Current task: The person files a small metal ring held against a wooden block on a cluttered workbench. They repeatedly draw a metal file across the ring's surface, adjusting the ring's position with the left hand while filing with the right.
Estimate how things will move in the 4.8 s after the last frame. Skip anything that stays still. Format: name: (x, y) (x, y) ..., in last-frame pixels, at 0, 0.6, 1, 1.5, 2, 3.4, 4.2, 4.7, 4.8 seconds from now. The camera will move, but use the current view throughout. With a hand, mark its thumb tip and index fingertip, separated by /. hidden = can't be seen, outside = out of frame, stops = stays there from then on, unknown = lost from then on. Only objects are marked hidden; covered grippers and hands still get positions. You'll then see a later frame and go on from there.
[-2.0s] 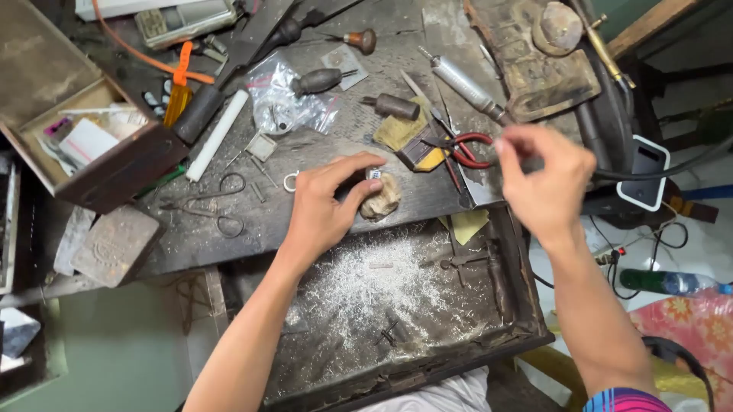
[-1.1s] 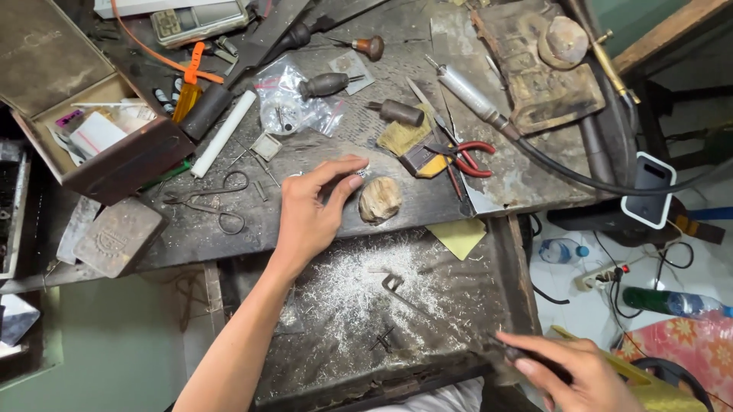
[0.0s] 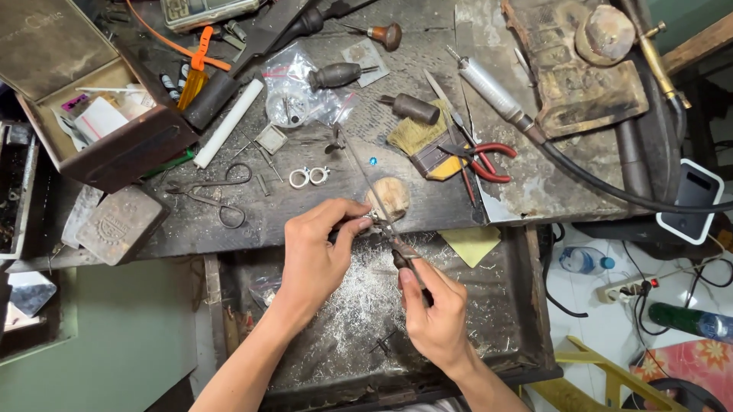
jeweler's saw with dark handle: (384, 220) (381, 222) (379, 222) (385, 217) (399, 245) (388, 221) (394, 231) (391, 218) (399, 234)
right hand: (403, 274)/(393, 253) (400, 274)/(401, 245) (400, 275)/(401, 245) (404, 277)/(401, 248) (415, 304)/(413, 287) (406, 282)/(404, 256) (415, 295)/(412, 270) (409, 281)/(404, 254) (416, 297)/(409, 274)

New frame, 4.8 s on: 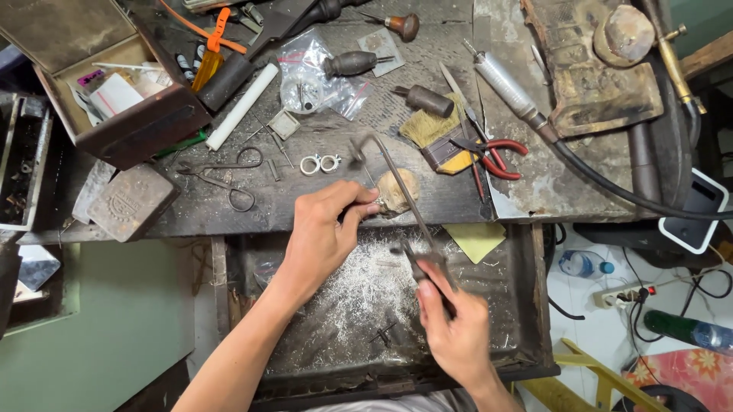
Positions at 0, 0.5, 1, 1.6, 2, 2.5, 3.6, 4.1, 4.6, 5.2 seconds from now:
small silver ring: (380, 203) (381, 203) (381, 204) (382, 204) (379, 203) (383, 204) (351, 200) (351, 200) (351, 200) (372, 200)
jeweler's saw with dark handle: (410, 227) (415, 233) (404, 202) (399, 204) (410, 229) (433, 246) (478, 223) (446, 194) (402, 224) (433, 203)
white wax candle: (243, 106) (243, 106) (243, 106) (243, 106) (243, 106) (243, 106) (243, 106) (274, 116) (331, 210) (257, 141)
left hand: (372, 203)/(374, 203) (370, 203)/(373, 206) (366, 204)/(377, 202) (369, 205)/(378, 203) (368, 204)/(376, 201) (371, 206)/(379, 203) (231, 144)/(224, 121) (282, 133)/(279, 111) (337, 201)/(349, 189) (367, 207)/(372, 188)
right hand: (423, 290)/(416, 267) (432, 298)/(429, 274) (414, 266)/(411, 239) (411, 267)/(409, 240) (424, 296)/(421, 269) (440, 306)/(443, 279) (461, 281)/(467, 260) (448, 257)/(444, 231) (416, 275)/(411, 247) (440, 264)/(436, 242)

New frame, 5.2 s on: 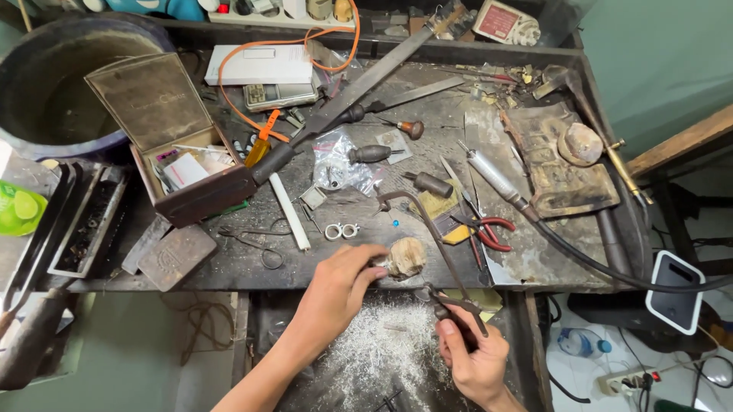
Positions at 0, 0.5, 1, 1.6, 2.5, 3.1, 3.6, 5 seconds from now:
small silver ring: (386, 264) (396, 268) (394, 269) (395, 266) (394, 266) (394, 268) (394, 268) (413, 256)
jeweler's saw with dark handle: (438, 270) (431, 268) (413, 273) (417, 274) (409, 274) (407, 277) (403, 281) (428, 266)
left hand: (382, 270)/(386, 254) (388, 272)/(393, 266) (389, 275)/(389, 268) (397, 271)/(395, 261) (390, 272)/(392, 264) (388, 274)/(392, 267) (390, 271)/(391, 273) (410, 259)/(410, 259)
right hand: (445, 326)/(440, 305) (444, 328)/(440, 305) (427, 327)/(424, 304) (430, 329)/(427, 307) (423, 329)/(417, 310) (423, 331)/(418, 312) (421, 335)/(422, 313) (438, 321)/(436, 302)

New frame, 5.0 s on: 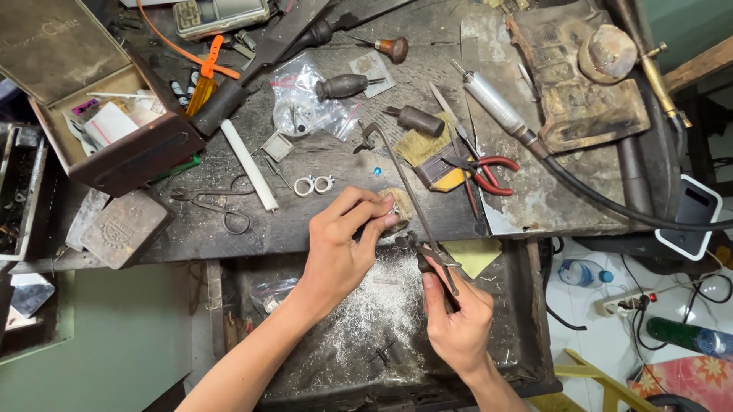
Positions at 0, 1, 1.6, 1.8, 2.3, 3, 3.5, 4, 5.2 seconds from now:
jeweler's saw with dark handle: (415, 217) (421, 241) (406, 222) (422, 212) (425, 208) (407, 215) (410, 231) (416, 242) (406, 210)
right hand: (426, 278)/(424, 257) (429, 305)/(433, 280) (422, 279)/(425, 253) (427, 282)/(427, 257) (426, 279)/(426, 253) (421, 277)/(424, 252) (423, 292)/(421, 279) (429, 305)/(427, 299) (420, 270)/(422, 247)

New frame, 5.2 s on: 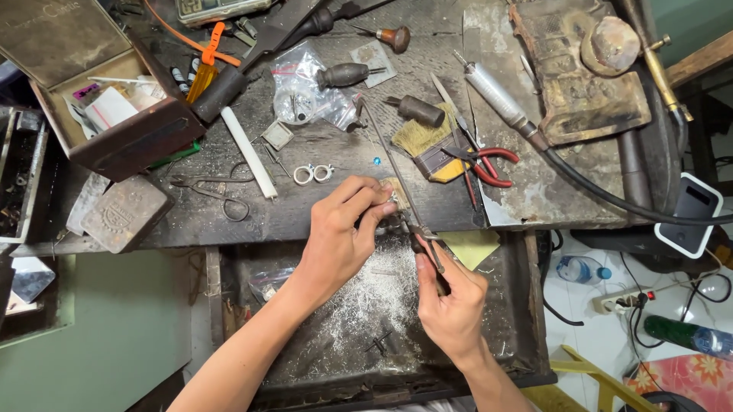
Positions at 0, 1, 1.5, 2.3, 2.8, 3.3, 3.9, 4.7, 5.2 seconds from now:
jeweler's saw with dark handle: (405, 200) (414, 225) (409, 205) (432, 228) (411, 212) (406, 212) (403, 211) (414, 242) (421, 241)
right hand: (419, 260)/(421, 237) (428, 289)/(430, 270) (421, 266)/(424, 241) (441, 292)/(442, 271) (424, 273)/(424, 252) (422, 272)/(422, 263) (423, 270)/(423, 250) (428, 305)/(428, 296) (433, 305)/(436, 284)

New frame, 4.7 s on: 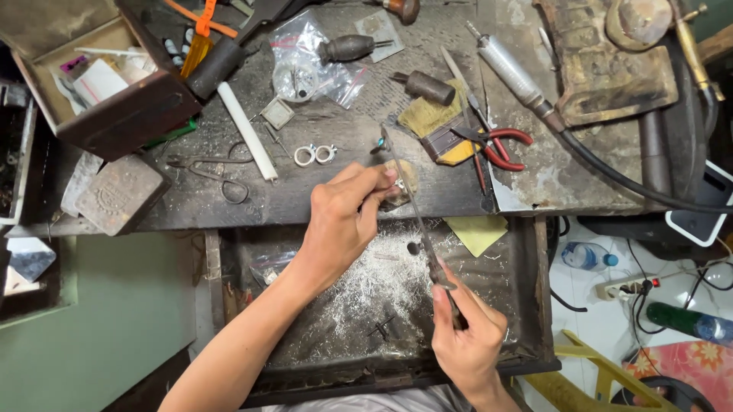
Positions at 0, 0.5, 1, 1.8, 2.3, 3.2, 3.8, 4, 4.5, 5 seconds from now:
jeweler's saw with dark handle: (420, 227) (428, 226) (435, 226) (394, 201) (393, 201) (415, 201) (426, 212) (420, 197) (388, 199) (390, 200)
left hand: (380, 190)/(390, 189) (381, 190)/(392, 184) (381, 191)/(393, 184) (373, 191)/(399, 175) (377, 188)/(396, 176) (380, 188)/(389, 190) (383, 186)/(392, 182) (386, 187)/(394, 177) stops
right hand: (433, 292)/(433, 282) (439, 291)/(442, 270) (447, 296)/(443, 288) (428, 250)/(428, 227) (426, 248)/(425, 225) (429, 264)/(437, 240) (436, 281)/(442, 253) (435, 260)/(428, 269) (422, 251)/(425, 226) (422, 252)/(426, 228)

